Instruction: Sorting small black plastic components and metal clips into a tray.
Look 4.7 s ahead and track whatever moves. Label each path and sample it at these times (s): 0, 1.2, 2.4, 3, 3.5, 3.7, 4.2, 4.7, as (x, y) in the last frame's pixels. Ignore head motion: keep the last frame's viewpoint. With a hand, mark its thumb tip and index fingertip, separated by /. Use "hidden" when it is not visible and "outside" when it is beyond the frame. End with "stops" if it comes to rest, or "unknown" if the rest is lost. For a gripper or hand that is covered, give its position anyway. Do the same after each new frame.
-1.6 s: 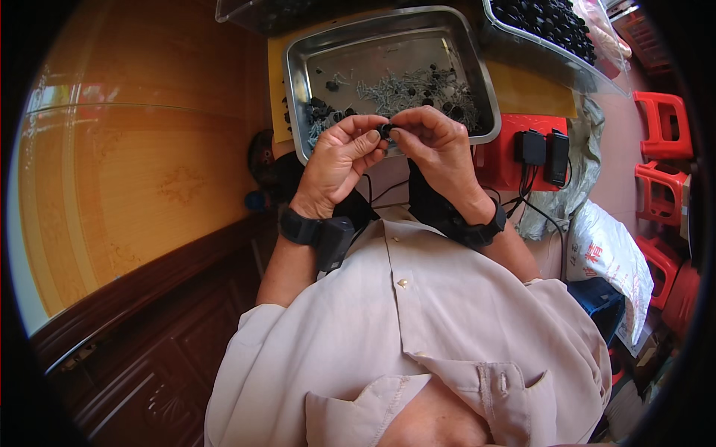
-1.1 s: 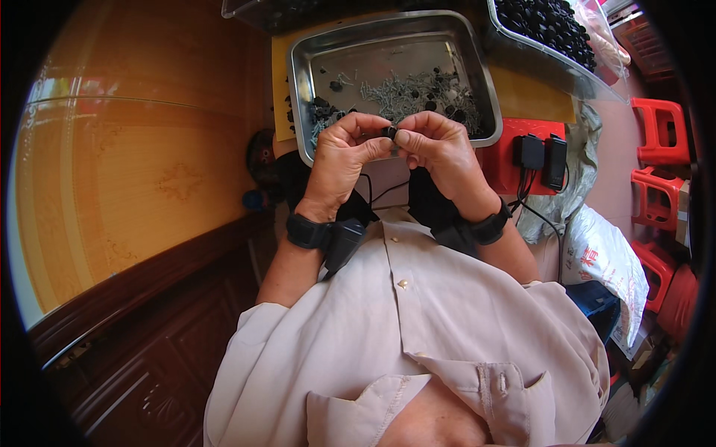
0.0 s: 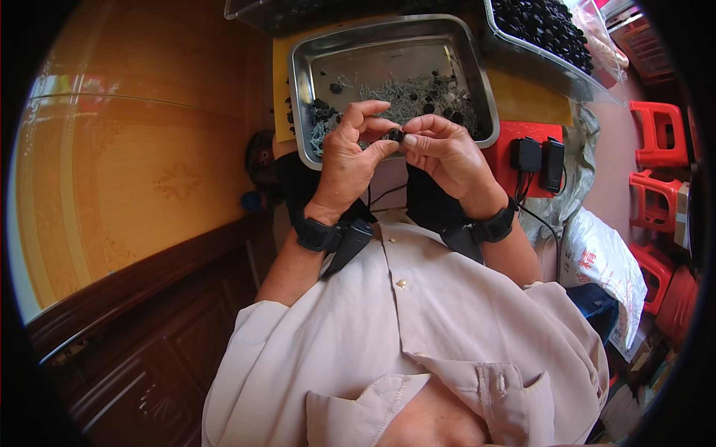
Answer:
small black plastic clip half: hidden hidden hidden hidden (376, 108) (383, 108) (391, 114) (396, 123)
left hand: (397, 146)/(386, 109) (398, 150)/(385, 113) (335, 119)/(337, 103) (335, 113)/(339, 105) (370, 111)/(375, 107) (377, 110)/(382, 106) (382, 114)/(387, 112) (387, 121)/(392, 124)
right hand: (412, 136)/(409, 126) (412, 143)/(415, 137) (537, 57)/(525, 43) (409, 122)/(405, 117) (410, 105)/(410, 101) (406, 110)/(405, 108) (411, 120)/(409, 116) (411, 126)/(410, 119)

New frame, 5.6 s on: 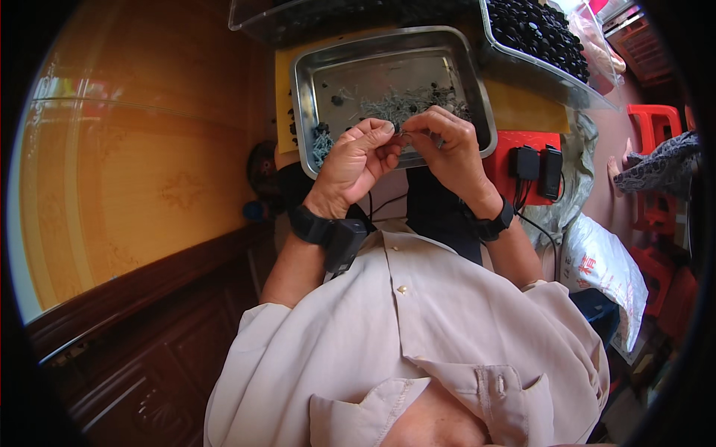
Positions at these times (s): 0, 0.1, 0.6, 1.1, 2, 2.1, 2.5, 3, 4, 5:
small black plastic clip half: (396, 131) (392, 128) (387, 127) (387, 121) (401, 129) (401, 133) (419, 110) (433, 113) (394, 137) (391, 141)
small metal wire spring: (402, 134) (397, 137) hidden hidden (404, 129) (403, 133) (418, 111) (435, 110) hidden hidden
left hand: (384, 126)/(389, 127) (385, 129)/(389, 127) (382, 128)/(381, 123) (378, 120)/(380, 121) (388, 125)/(392, 128) (388, 127)/(391, 130) (368, 113)/(371, 121) (382, 143)/(379, 131) (375, 136)/(386, 130) (385, 146)/(387, 134)
right hand: (413, 134)/(409, 128) (409, 138)/(405, 131) (408, 140)/(404, 135) (413, 123)/(408, 109) (415, 129)/(417, 124) (413, 130)/(415, 124) (431, 104)/(429, 108) (445, 116)/(437, 102) (407, 141)/(402, 130) (401, 140)/(400, 140)

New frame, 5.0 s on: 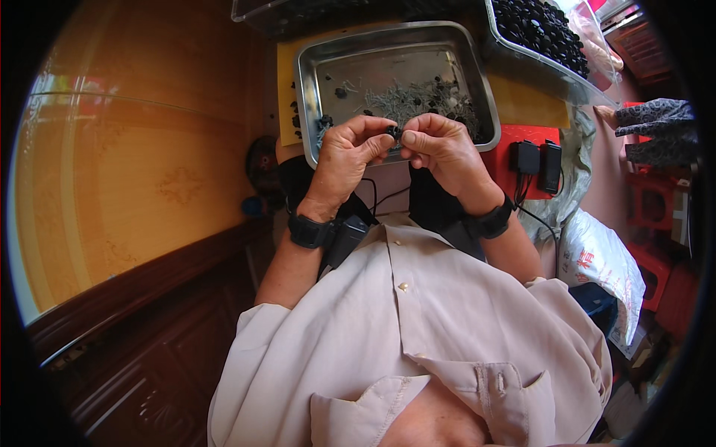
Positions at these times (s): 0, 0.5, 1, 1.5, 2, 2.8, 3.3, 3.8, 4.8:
small black plastic clip half: (397, 133) (393, 135) (398, 135) (401, 138) (409, 134) (551, 30) hidden hidden hidden
round black plastic cap: (393, 132) (387, 134) (394, 135) (398, 138) (406, 134) (549, 30) hidden hidden hidden
small black plastic clip half: hidden hidden hidden hidden hidden hidden hidden (365, 125) (384, 119)
left hand: (391, 137)/(393, 126) (389, 143)/(390, 128) (392, 143)/(396, 128) (402, 147)/(400, 135) (408, 141)/(405, 126) (349, 129)/(345, 112) (351, 132)/(345, 124) (369, 132)/(368, 122) (388, 127)/(385, 114)
right hand: (407, 132)/(405, 132) (405, 132)/(403, 131) (406, 134)/(409, 133) (410, 135)/(414, 133) (422, 132)/(423, 129) (562, 45)/(553, 35) (436, 122)/(433, 113) (403, 127)/(405, 123) (406, 107)/(401, 109)

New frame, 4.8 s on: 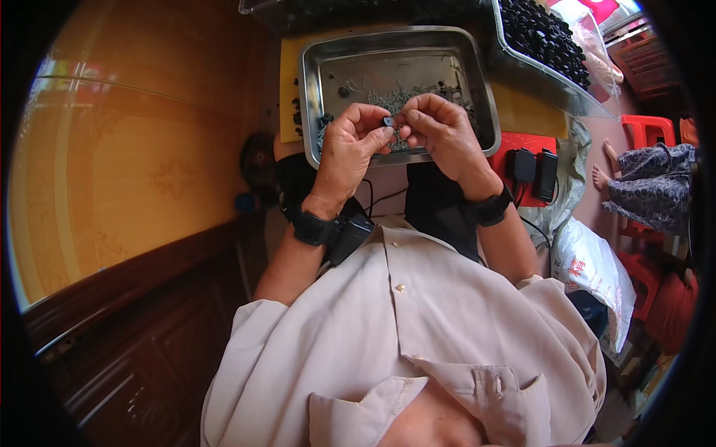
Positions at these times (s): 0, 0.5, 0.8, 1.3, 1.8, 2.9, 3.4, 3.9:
small black plastic clip half: (387, 121) (393, 128) (401, 131) (416, 137) (438, 119) (393, 139) (396, 143) (406, 140)
round black plastic cap: (343, 92) (343, 92) (343, 92) (343, 92) hidden (387, 140) (392, 143) (402, 140)
left hand: (392, 128)/(389, 116) (393, 137)/(394, 122) (392, 143)/(402, 129) (413, 142)/(415, 122) (343, 94)/(335, 81) (389, 151)/(380, 118) (390, 150)/(384, 118) (393, 142)/(396, 111)
right hand: (410, 110)/(405, 111) (405, 128)/(405, 116) (408, 137)/(409, 126) (426, 131)/(415, 126) (452, 118)/(445, 109) (405, 145)/(400, 133) (404, 144)/(403, 138) (413, 141)/(417, 141)

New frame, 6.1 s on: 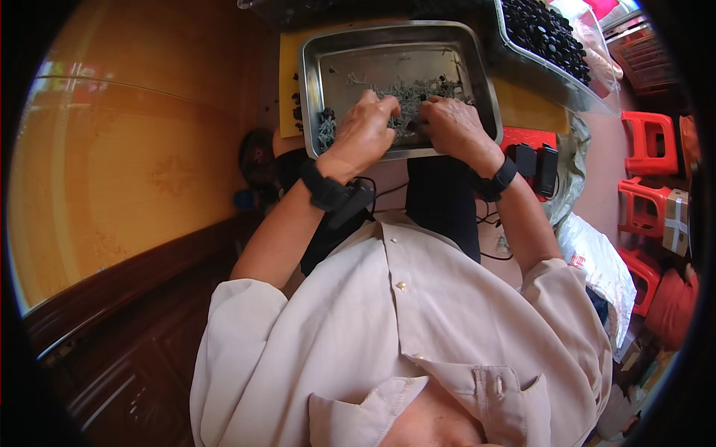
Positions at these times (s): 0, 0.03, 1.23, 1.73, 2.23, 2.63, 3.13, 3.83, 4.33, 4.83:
small black plastic clip half: hidden hidden (403, 131) (442, 121) (420, 118) (412, 117) (398, 126) (401, 131) (403, 131) (404, 136)
round black plastic cap: hidden hidden hidden hidden (382, 115) (401, 124) (389, 128) (397, 131) (398, 130) (399, 136)
left hand: (390, 129)/(393, 112) (395, 130)/(398, 113) (401, 140)/(400, 127) (350, 122)/(344, 107) (385, 122)/(377, 110) (400, 129)/(398, 118) (378, 130)/(386, 117) (395, 139)/(395, 122) (398, 139)/(398, 125) (396, 144)/(402, 129)
right hand: (429, 126)/(428, 120) (429, 125)/(428, 119) (415, 130)/(415, 125) (454, 122)/(447, 114) (433, 119)/(423, 109) (427, 117)/(419, 108) (406, 133)/(404, 122) (411, 132)/(408, 128) (416, 131)/(413, 124) (416, 135)/(417, 129)

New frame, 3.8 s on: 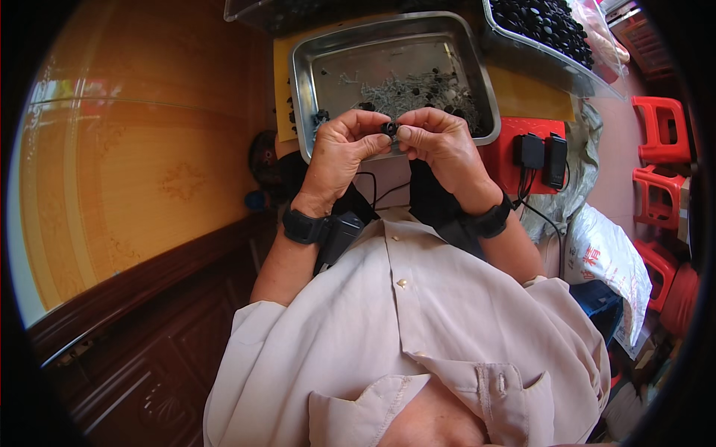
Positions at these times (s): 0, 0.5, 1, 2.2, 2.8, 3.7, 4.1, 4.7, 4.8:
left hand: (387, 137)/(386, 119) (390, 137)/(390, 122) (388, 141)/(393, 126) (356, 124)/(348, 109) (369, 126)/(367, 115) (371, 110)/(371, 107) (382, 117)/(381, 108) (402, 128)/(401, 118) (409, 123)/(409, 114)
right hand: (402, 129)/(400, 125) (407, 128)/(404, 121) (407, 132)/(407, 126) (556, 24)/(548, 12) (437, 122)/(432, 116) (417, 109)/(413, 100) (445, 87)/(443, 81) (450, 91)/(449, 91) (453, 94)/(452, 93)

